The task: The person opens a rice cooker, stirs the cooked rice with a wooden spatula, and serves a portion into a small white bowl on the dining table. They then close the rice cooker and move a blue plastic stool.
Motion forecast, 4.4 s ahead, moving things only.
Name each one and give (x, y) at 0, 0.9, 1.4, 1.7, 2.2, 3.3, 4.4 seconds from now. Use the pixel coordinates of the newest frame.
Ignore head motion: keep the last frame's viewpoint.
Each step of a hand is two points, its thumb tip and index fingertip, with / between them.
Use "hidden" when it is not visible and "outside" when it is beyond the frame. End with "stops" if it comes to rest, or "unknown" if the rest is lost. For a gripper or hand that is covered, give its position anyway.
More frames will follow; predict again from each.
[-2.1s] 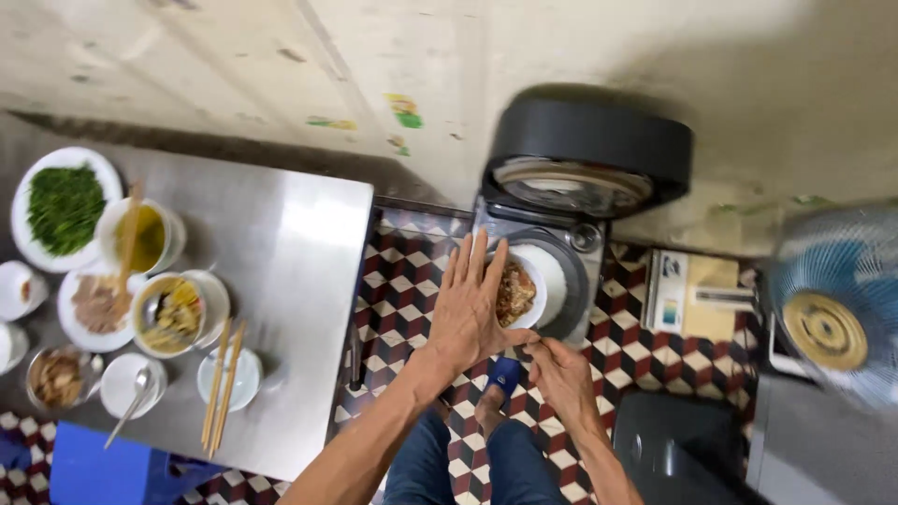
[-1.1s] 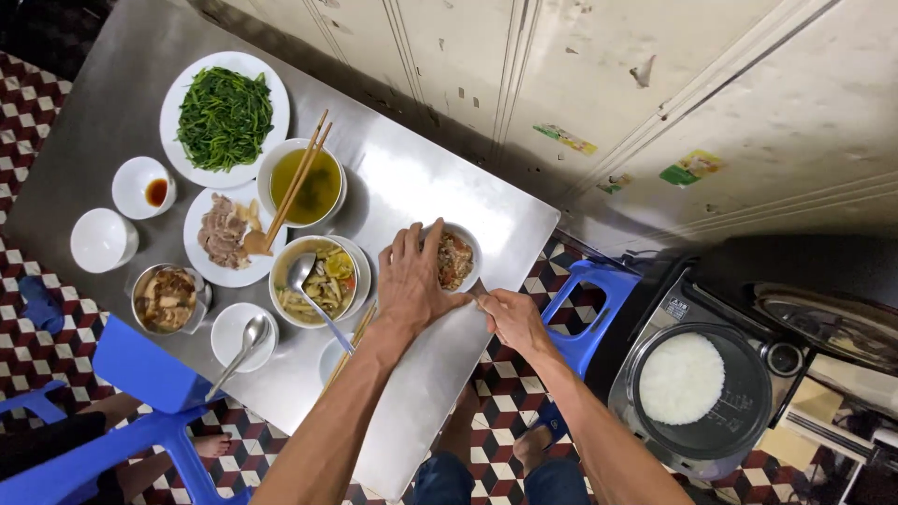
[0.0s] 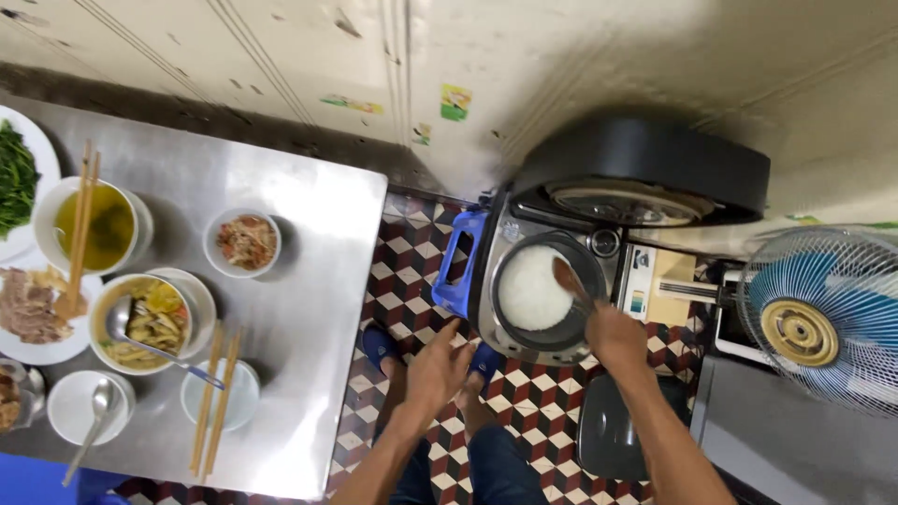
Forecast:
wooden rice spatula: (572, 283) (550, 276) (554, 263) (539, 300) (577, 308) (533, 304) (568, 268)
left hand: (475, 351)/(461, 323) (515, 371)/(487, 327) (499, 371)/(483, 326) (496, 369)/(481, 326) (501, 367)/(483, 326) (496, 372)/(482, 326) (496, 373)/(483, 327)
right hand: (590, 326)/(591, 333) (574, 305)/(574, 306) (577, 286)/(573, 269) (573, 326)/(573, 331) (590, 324)/(600, 327) (554, 342)/(558, 346) (591, 297)/(587, 297)

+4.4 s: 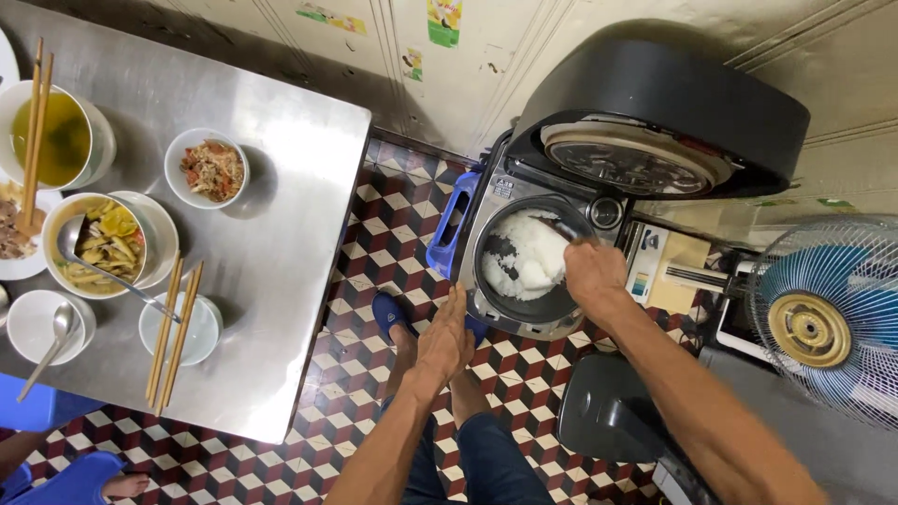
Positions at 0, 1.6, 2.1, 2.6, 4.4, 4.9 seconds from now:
wooden rice spatula: (561, 233) (516, 275) (533, 291) (563, 272) (513, 261) (539, 240)
left hand: (468, 336)/(460, 287) (469, 342)/(462, 287) (443, 325)/(459, 292) (471, 339)/(463, 286) stops
right hand: (581, 267)/(578, 266) (526, 318)/(525, 299) (550, 338)/(548, 327) (577, 317)/(574, 309) (528, 299)/(520, 297) (551, 286)/(552, 284)

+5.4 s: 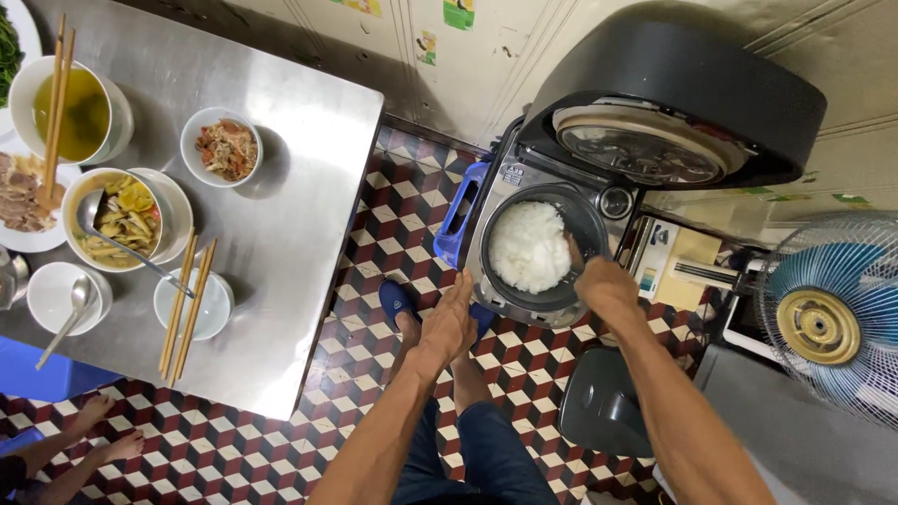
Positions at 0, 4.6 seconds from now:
wooden rice spatula: (575, 255) (551, 265)
right hand: (584, 286)/(589, 292) (566, 297)/(564, 287)

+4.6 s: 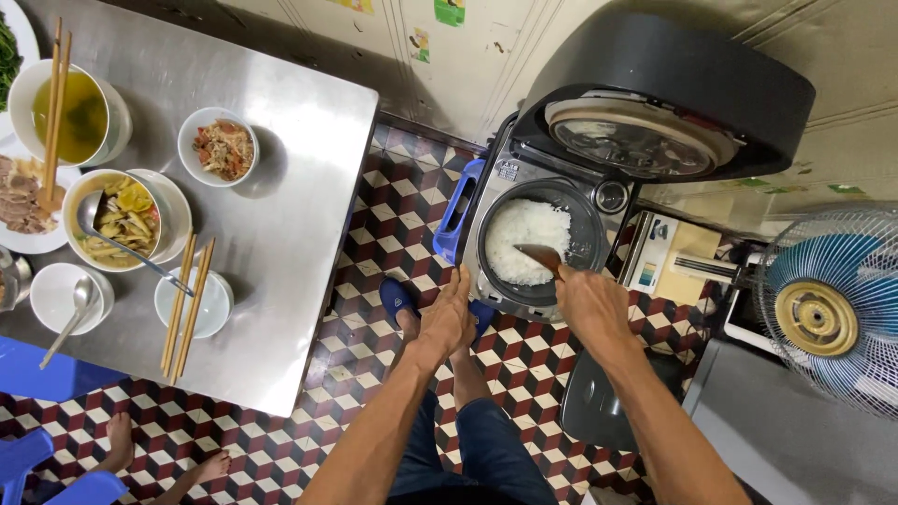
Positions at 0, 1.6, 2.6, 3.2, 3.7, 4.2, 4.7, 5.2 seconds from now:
wooden rice spatula: (543, 258) (534, 234) (580, 271) (572, 273) (566, 274) (541, 288) (537, 302) (569, 309)
left hand: (472, 317)/(466, 269) (473, 318)/(466, 266) (447, 319)/(463, 295) (462, 302)/(465, 310) (418, 306)/(429, 303) (359, 326)/(384, 364) (378, 324)/(415, 348) (420, 323)/(431, 307)
right hand: (557, 290)/(556, 280) (554, 262)/(555, 258) (587, 334)/(588, 316) (584, 336)/(586, 332) (576, 328)/(573, 342) (555, 340)/(550, 355) (547, 350)/(548, 371) (569, 352)/(556, 363)

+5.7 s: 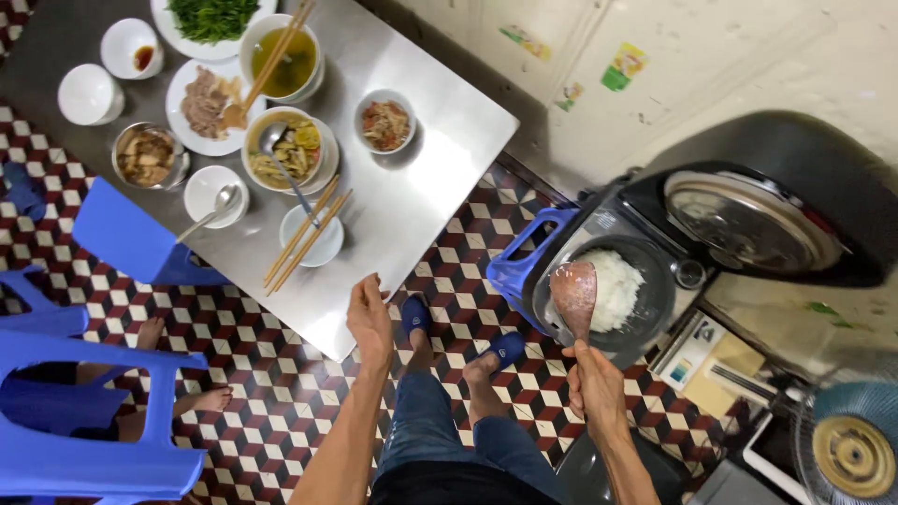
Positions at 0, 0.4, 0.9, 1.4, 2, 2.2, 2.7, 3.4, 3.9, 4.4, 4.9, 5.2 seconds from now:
wooden rice spatula: (575, 302) (511, 279) (488, 271) (473, 273) (460, 278) (455, 274) (485, 284) (638, 287) (602, 295) (604, 296) (644, 325) (632, 303)
small white rice bowl: (312, 234) (312, 234) (312, 234) (312, 234) (312, 234) (312, 234) (334, 267) (477, 301) (489, 292) (514, 289) (585, 269) (611, 290)
bunch of wooden chopsticks: (306, 237) (306, 237) (320, 226) (258, 276) (257, 217) stops
left hand: (371, 281)/(382, 278) (305, 262)/(294, 252) (307, 251)/(289, 244) (257, 307)/(258, 320) (255, 247)/(232, 233) (282, 253)/(280, 251) (317, 285)/(306, 277) (465, 311)/(448, 292) (481, 304)/(458, 286) (508, 299)/(483, 276) (591, 290)/(562, 252) (613, 299)/(584, 270)
right hand: (580, 342)/(562, 355) (518, 322)/(506, 335) (492, 313)/(484, 327) (479, 312)/(472, 327) (462, 319)/(456, 332) (457, 317)/(451, 330) (494, 326)/(481, 331) (642, 311)/(642, 325) (603, 318)/(597, 325) (607, 310)/(600, 320) (651, 341)/(640, 344) (631, 364)/(637, 341)

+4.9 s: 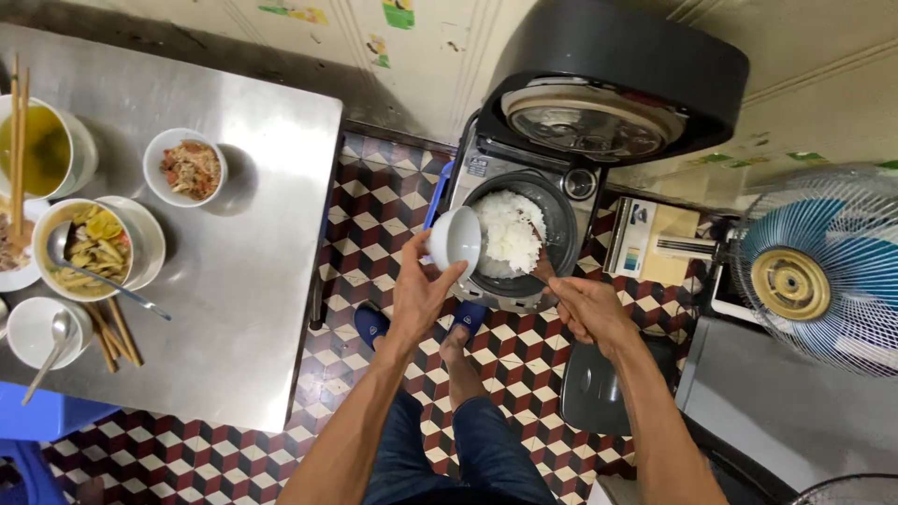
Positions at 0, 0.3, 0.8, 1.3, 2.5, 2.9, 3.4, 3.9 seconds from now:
wooden rice spatula: (542, 267) (519, 251) (559, 243) (527, 258) (533, 252) (553, 251) (539, 259) (578, 219)
small white rice bowl: (455, 241) (497, 246) (487, 246) (423, 242) (507, 247) (515, 235) (516, 235) (482, 250)
left hand: (464, 264)/(425, 234) (496, 259)/(464, 236) (471, 255)/(457, 241) (408, 258)/(396, 246) (497, 259)/(470, 241) (502, 247)/(482, 230) (500, 251)/(488, 230) (462, 254)/(452, 238)
right hand: (551, 281)/(548, 285) (540, 315)/(540, 287) (572, 307)/(570, 293) (542, 280)/(537, 293) (549, 312)/(549, 278) (575, 324)/(574, 291) (556, 328)/(559, 291) (586, 268)/(587, 247)

